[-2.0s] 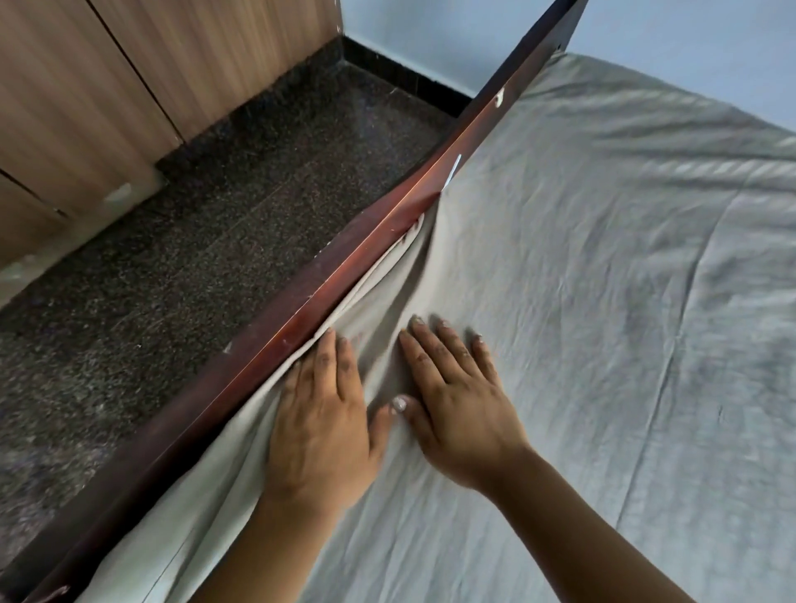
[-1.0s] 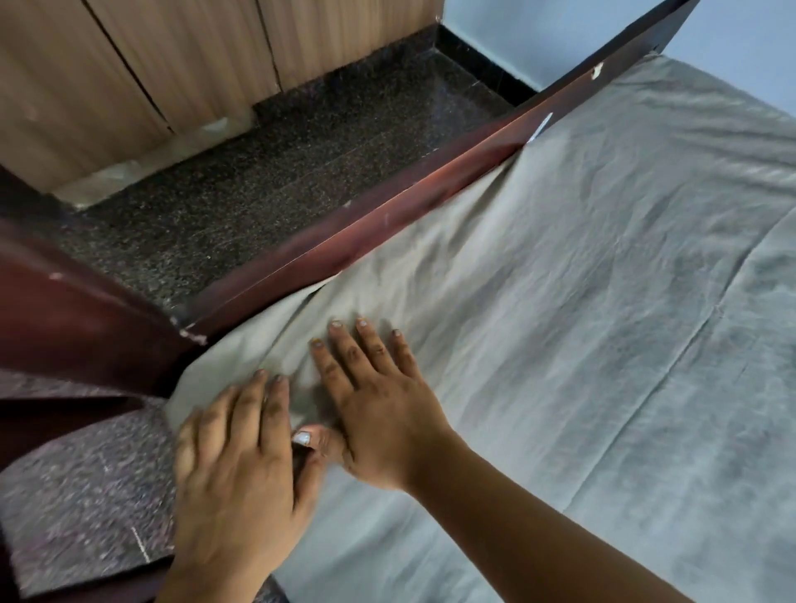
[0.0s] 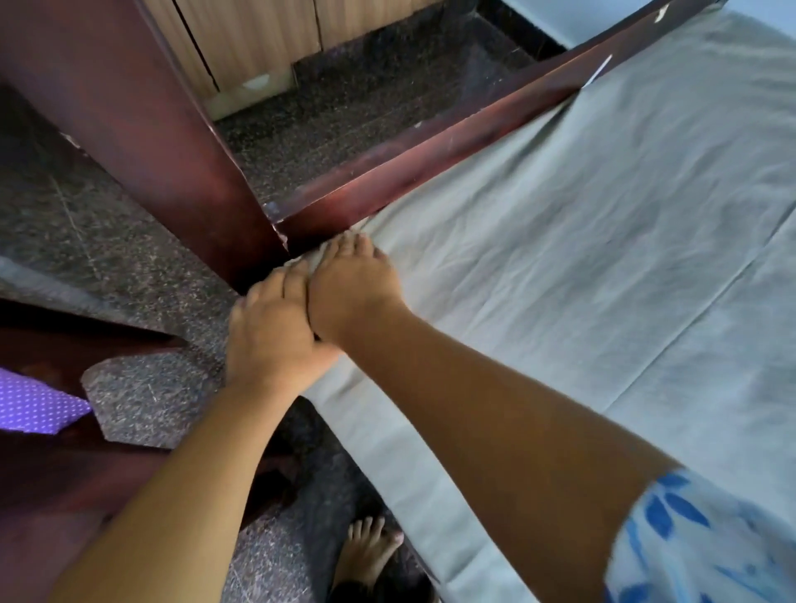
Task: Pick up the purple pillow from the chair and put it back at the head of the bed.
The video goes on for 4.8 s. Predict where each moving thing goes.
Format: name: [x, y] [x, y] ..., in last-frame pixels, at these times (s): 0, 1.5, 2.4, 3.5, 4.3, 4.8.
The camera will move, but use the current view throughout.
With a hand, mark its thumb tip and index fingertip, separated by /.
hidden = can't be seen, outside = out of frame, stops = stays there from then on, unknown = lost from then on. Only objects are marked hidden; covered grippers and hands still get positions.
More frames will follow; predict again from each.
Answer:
grey bedsheet: [609, 286] outside [729, 304] outside outside outside
left hand: [341, 333]/[307, 265] [605, 505]/[567, 411] [616, 436]/[583, 364] outside outside outside
right hand: [318, 273]/[332, 232] [664, 501]/[712, 458] [660, 304]/[708, 277] outside outside outside

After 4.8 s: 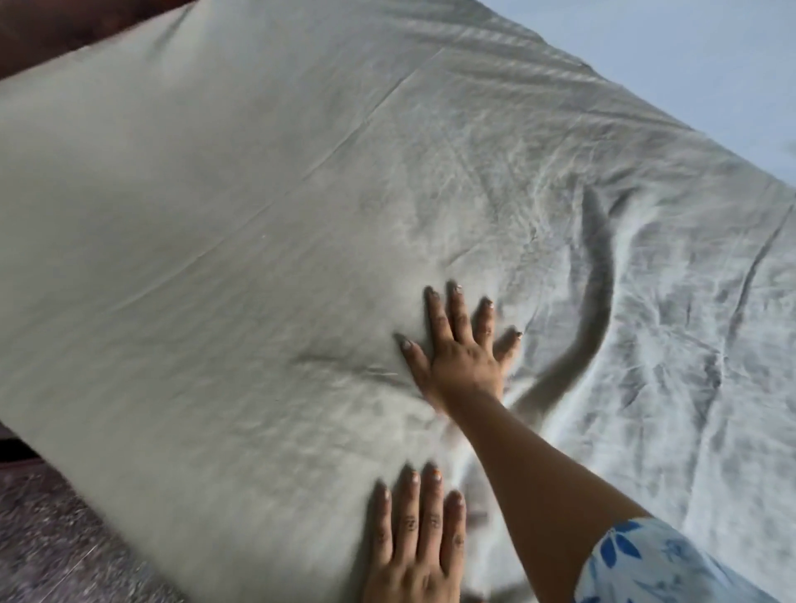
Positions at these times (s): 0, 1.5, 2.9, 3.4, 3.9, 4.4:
grey bedsheet: [423, 286] [612, 438] [647, 486] [697, 549] outside outside
left hand: [466, 525]/[448, 489] [713, 593]/[655, 503] outside outside outside outside
right hand: [406, 336]/[438, 289] [635, 392]/[654, 347] [733, 506]/[766, 460] outside/[753, 542] outside outside

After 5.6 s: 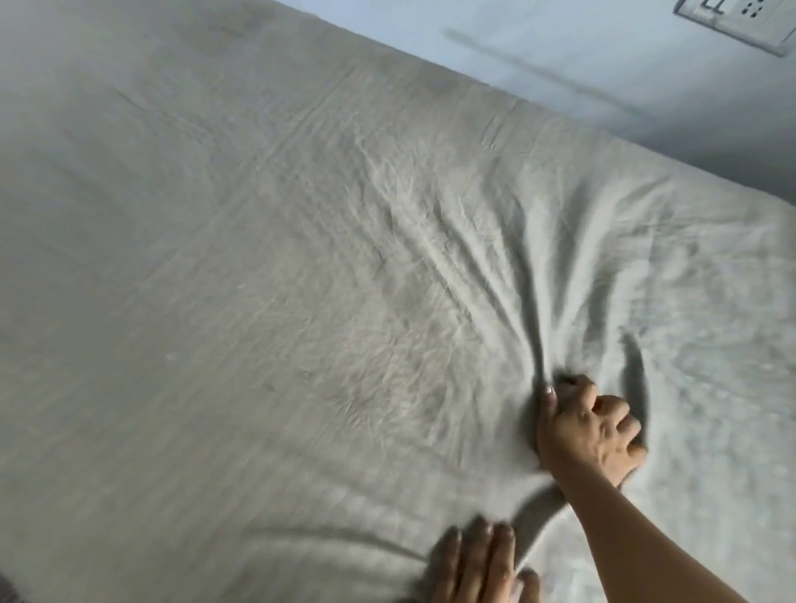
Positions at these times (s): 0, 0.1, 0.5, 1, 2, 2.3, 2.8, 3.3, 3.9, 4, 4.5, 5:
grey bedsheet: hidden hidden hidden [415, 393] [518, 494] [539, 507] [553, 490] [579, 505] [581, 485] [583, 473] [505, 452] [500, 457]

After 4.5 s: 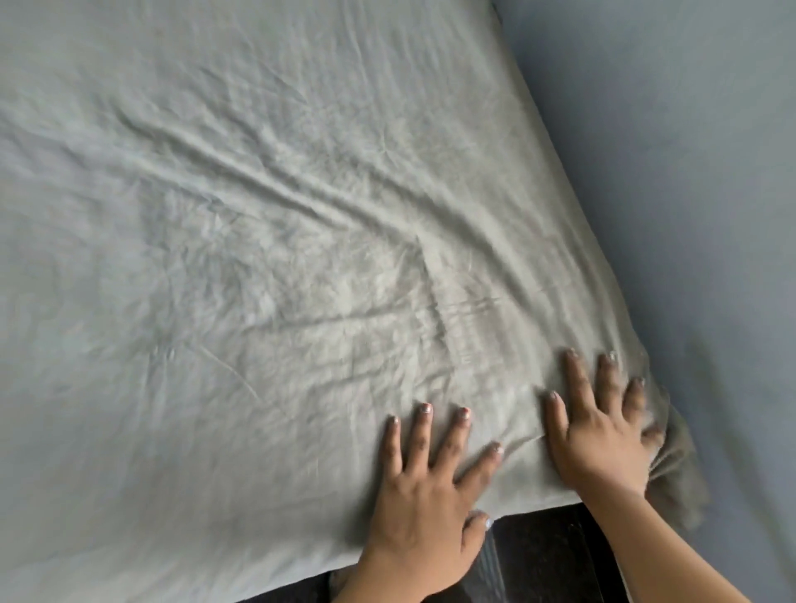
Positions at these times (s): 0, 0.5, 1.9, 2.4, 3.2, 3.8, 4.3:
grey bedsheet: [286, 286] [283, 291] [308, 271] outside stops
left hand: [484, 540]/[489, 451] [447, 452]/[420, 393] [539, 479]/[531, 397] [365, 384]/[331, 295] unknown
right hand: [550, 395]/[574, 355] [448, 380]/[477, 329] [557, 356]/[592, 324] [363, 303]/[408, 222] unknown

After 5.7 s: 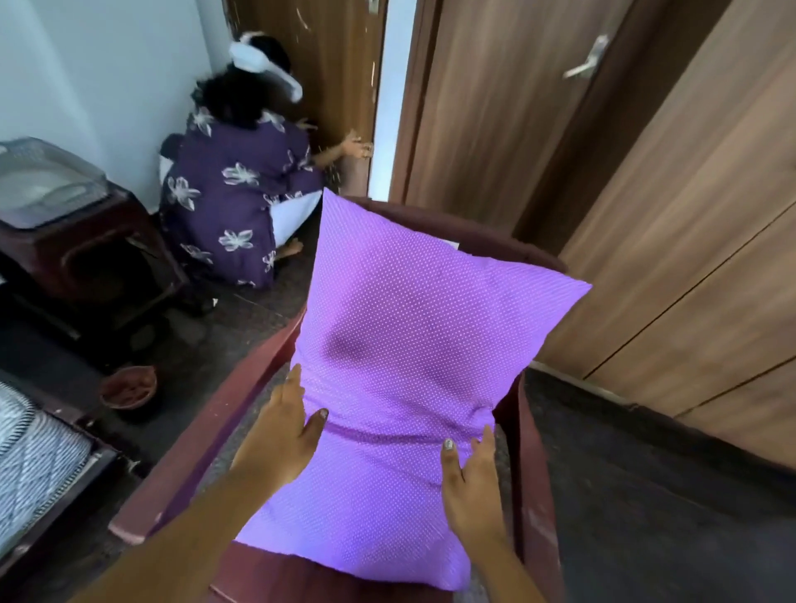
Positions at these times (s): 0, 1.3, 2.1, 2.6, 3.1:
purple polka-dot pillow: [392, 398] [468, 420] hidden hidden outside
left hand: [322, 406]/[298, 361] [389, 354]/[377, 337] unknown
right hand: [447, 437]/[488, 417] [574, 498]/[605, 484] unknown

